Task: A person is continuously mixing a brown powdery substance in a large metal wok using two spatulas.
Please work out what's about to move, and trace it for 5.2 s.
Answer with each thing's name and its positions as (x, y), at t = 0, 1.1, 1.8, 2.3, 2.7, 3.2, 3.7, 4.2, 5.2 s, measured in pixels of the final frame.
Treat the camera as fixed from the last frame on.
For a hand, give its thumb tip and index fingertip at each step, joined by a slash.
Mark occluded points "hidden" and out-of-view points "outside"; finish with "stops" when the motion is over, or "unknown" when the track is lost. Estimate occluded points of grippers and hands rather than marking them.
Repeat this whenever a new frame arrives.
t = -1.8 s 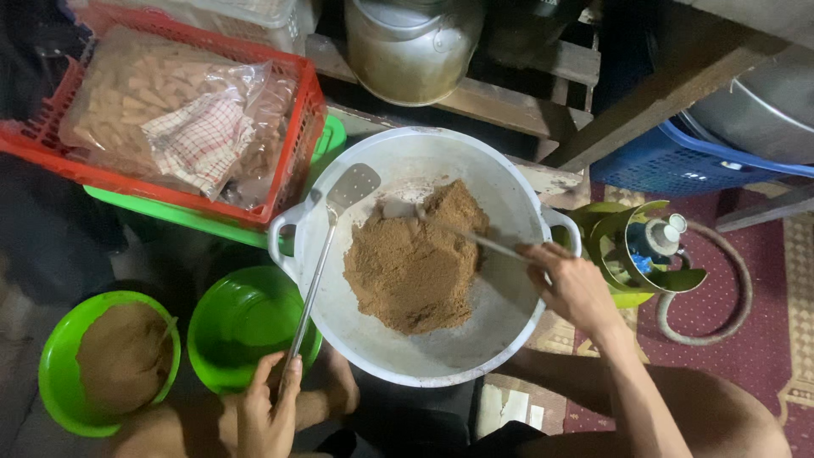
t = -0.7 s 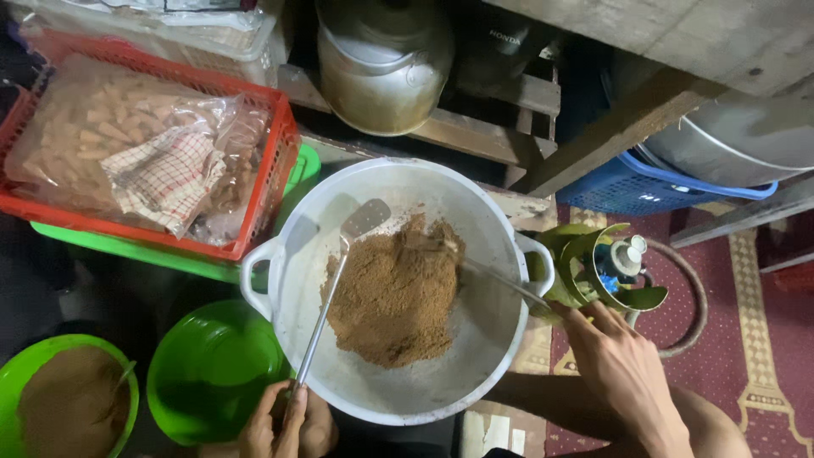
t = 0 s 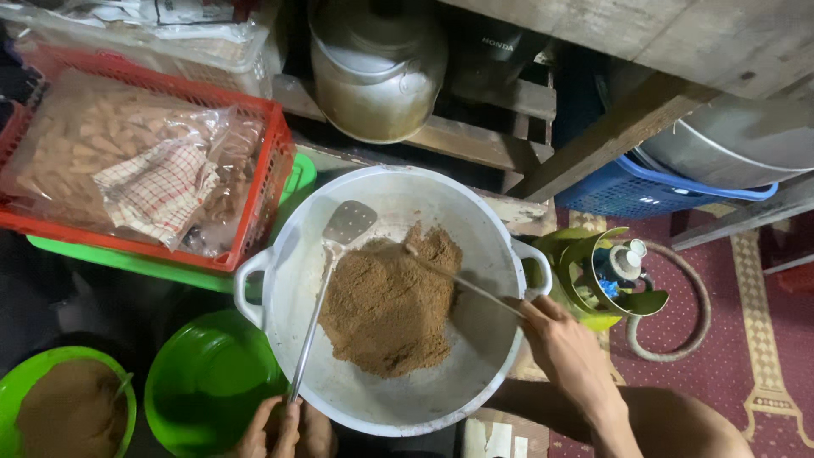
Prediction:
slotted metal spatula: (323, 286) (314, 279) (303, 299) (265, 318) (295, 319) (313, 344) (311, 324) (271, 353) (309, 325)
solid metal spatula: (468, 285) (466, 265) (465, 269) (495, 282) (487, 297) (486, 301) (494, 284) (493, 315) (490, 260)
left hand: (294, 410)/(300, 402) (280, 402)/(301, 396) (248, 420)/(254, 416) (205, 368)/(171, 387) (261, 319)/(218, 331) (258, 384)/(240, 411) (243, 411)/(216, 415) (207, 384)/(155, 405) (251, 383)/(219, 389)
right hand: (521, 322)/(511, 296) (527, 319)/(515, 294) (549, 293)/(525, 275) (568, 311)/(566, 311) (540, 321)/(517, 302) (562, 346)/(531, 316) (614, 327)/(565, 303) (586, 321)/(547, 316) (586, 295)/(552, 276)

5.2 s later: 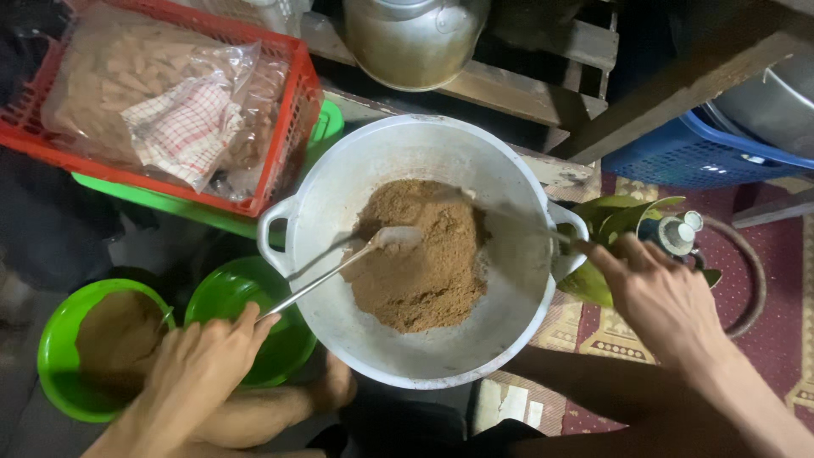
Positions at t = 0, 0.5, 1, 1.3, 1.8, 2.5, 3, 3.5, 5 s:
slotted metal spatula: (331, 274) (324, 336) (344, 320) (336, 318) (358, 301) (295, 247) (320, 232) (330, 262) (305, 256)
solid metal spatula: (521, 221) (491, 230) (526, 244) (523, 250) (506, 256) (553, 257) (494, 303) (495, 311) (529, 259)
left hand: (273, 322)/(244, 325) (259, 371)/(228, 392) (288, 341)/(257, 361) (272, 348)/(242, 366) (309, 309)/(269, 333) (236, 292)/(197, 317) (291, 220)/(262, 203) (287, 284)/(253, 308) (242, 274)/(231, 298)
right hand: (625, 265)/(589, 243) (562, 251)/(537, 238) (641, 287)/(593, 255) (638, 290)/(594, 268) (559, 280)/(542, 269) (651, 288)/(603, 259) (583, 337)/(568, 320) (572, 347)/(539, 311) (613, 304)/(610, 304)

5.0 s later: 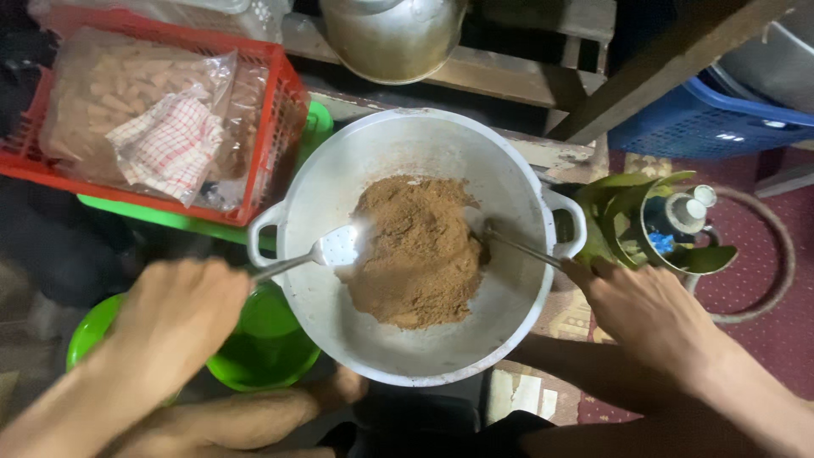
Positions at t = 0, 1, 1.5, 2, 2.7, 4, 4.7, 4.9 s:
slotted metal spatula: (293, 263) (327, 279) (303, 263) (306, 239) (315, 200) (323, 202) (323, 192) (319, 190)
solid metal spatula: (524, 249) (504, 247) (531, 233) (496, 264) (514, 222) (504, 149) (505, 154) (518, 193)
left hand: (230, 286)/(221, 310) (272, 317)/(249, 320) (234, 325)/(202, 334) (243, 307)/(228, 311) (247, 275)/(243, 287) (253, 269)/(248, 280) (244, 269)/(239, 278) (239, 270)/(236, 279)
right hand: (613, 291)/(610, 291) (611, 291)/(563, 257) (640, 280)/(599, 243) (543, 281)/(526, 270) (602, 269)/(591, 257) (618, 156)/(579, 129) (606, 182)/(590, 151) (621, 211)/(618, 198)

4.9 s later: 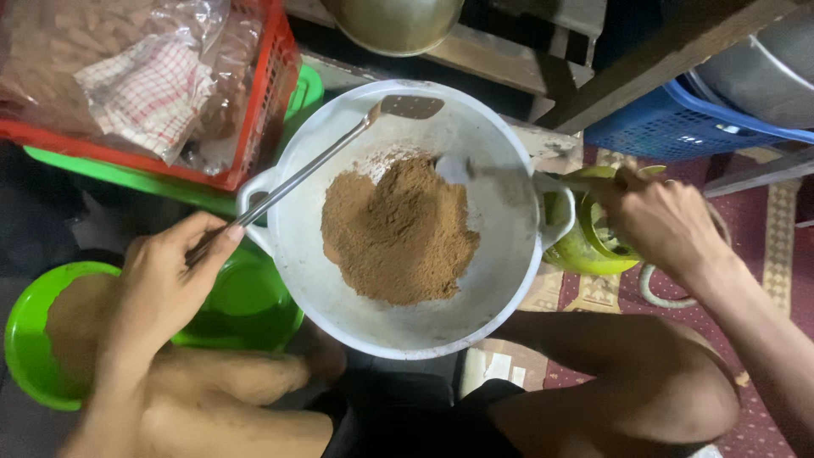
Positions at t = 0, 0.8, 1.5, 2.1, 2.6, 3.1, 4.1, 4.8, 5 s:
slotted metal spatula: (324, 156) (321, 151) (303, 149) (278, 196) (304, 154) (325, 159) (315, 234) stops
solid metal spatula: (515, 176) (509, 206) (446, 196) (505, 184) (541, 179) (536, 202) (529, 192) stops
left hand: (236, 235)/(231, 246) (239, 225)/(229, 240) (221, 230)/(214, 248) (197, 242)/(187, 277) (248, 162)/(190, 185) (301, 108)/(277, 111) (266, 224)/(233, 235) (259, 239)/(226, 259) (257, 234)/(226, 253)
right hand: (612, 197)/(609, 185) (617, 232)/(589, 221) (520, 199)/(495, 190) (643, 227)/(615, 212) (648, 235)/(653, 217) (638, 251)/(649, 240) (634, 245)/(633, 219) stops

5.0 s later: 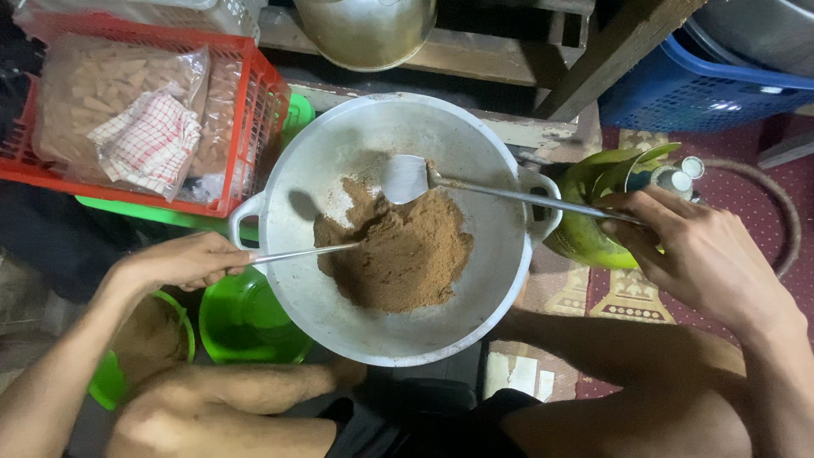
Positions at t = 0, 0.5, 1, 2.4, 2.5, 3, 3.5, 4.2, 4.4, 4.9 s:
slotted metal spatula: (312, 252) (310, 224) (308, 178) (305, 170) (301, 169) (295, 175) (299, 189) (269, 179) (287, 176) (311, 213)
solid metal spatula: (499, 193) (513, 189) (480, 231) (506, 218) (505, 254) (465, 287) (476, 230) (498, 197) (496, 213) (495, 219)
left hand: (256, 257)/(229, 275) (243, 252)/(248, 265) (231, 245)/(222, 255) (238, 242)/(240, 249) (236, 242)/(238, 249) (229, 245)/(229, 256) (235, 252)/(234, 253) (191, 202)/(194, 218) (238, 159)/(233, 168) (276, 204)/(248, 224)
right hand: (610, 235)/(611, 213) (616, 229)/(601, 199) (578, 257)/(539, 241) (619, 246)/(606, 217) (592, 256)/(581, 257) (511, 307)/(499, 290) (591, 303)/(536, 258) (614, 305)/(583, 251) (606, 338)/(577, 267) (630, 348)/(579, 275)

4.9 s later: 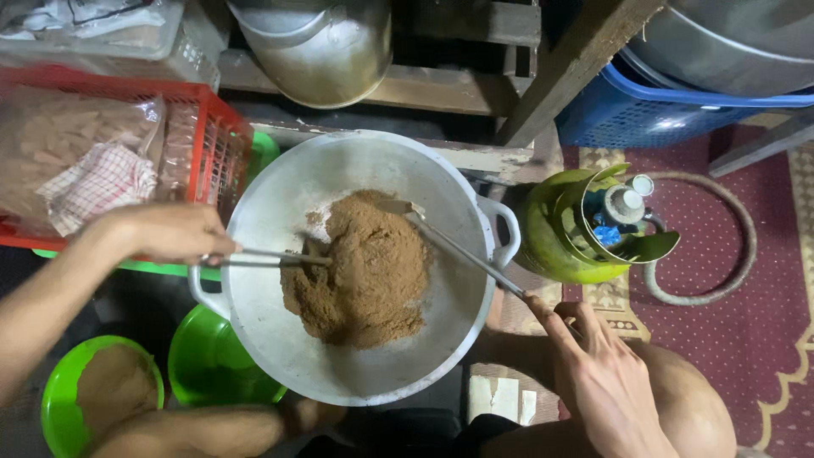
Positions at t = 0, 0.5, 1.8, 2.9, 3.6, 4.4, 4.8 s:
slotted metal spatula: (273, 256) (289, 293) (250, 226) (220, 227) (219, 233) (208, 221) (214, 223)
solid metal spatula: (458, 249) (460, 244) (435, 257) (357, 229) (349, 223) (330, 254) (362, 276)
left hand: (236, 249)/(207, 272) (222, 316)/(203, 341) (176, 311)/(184, 339) (157, 315)/(161, 330) (153, 313)/(169, 324) (144, 307)/(160, 318) (152, 310)/(152, 329)
right hand: (596, 370)/(541, 300) (573, 366)/(536, 294) (516, 308)/(506, 300) (416, 202)/(403, 202) (400, 188)/(403, 183) (368, 202)/(352, 203) (439, 233)/(367, 233)

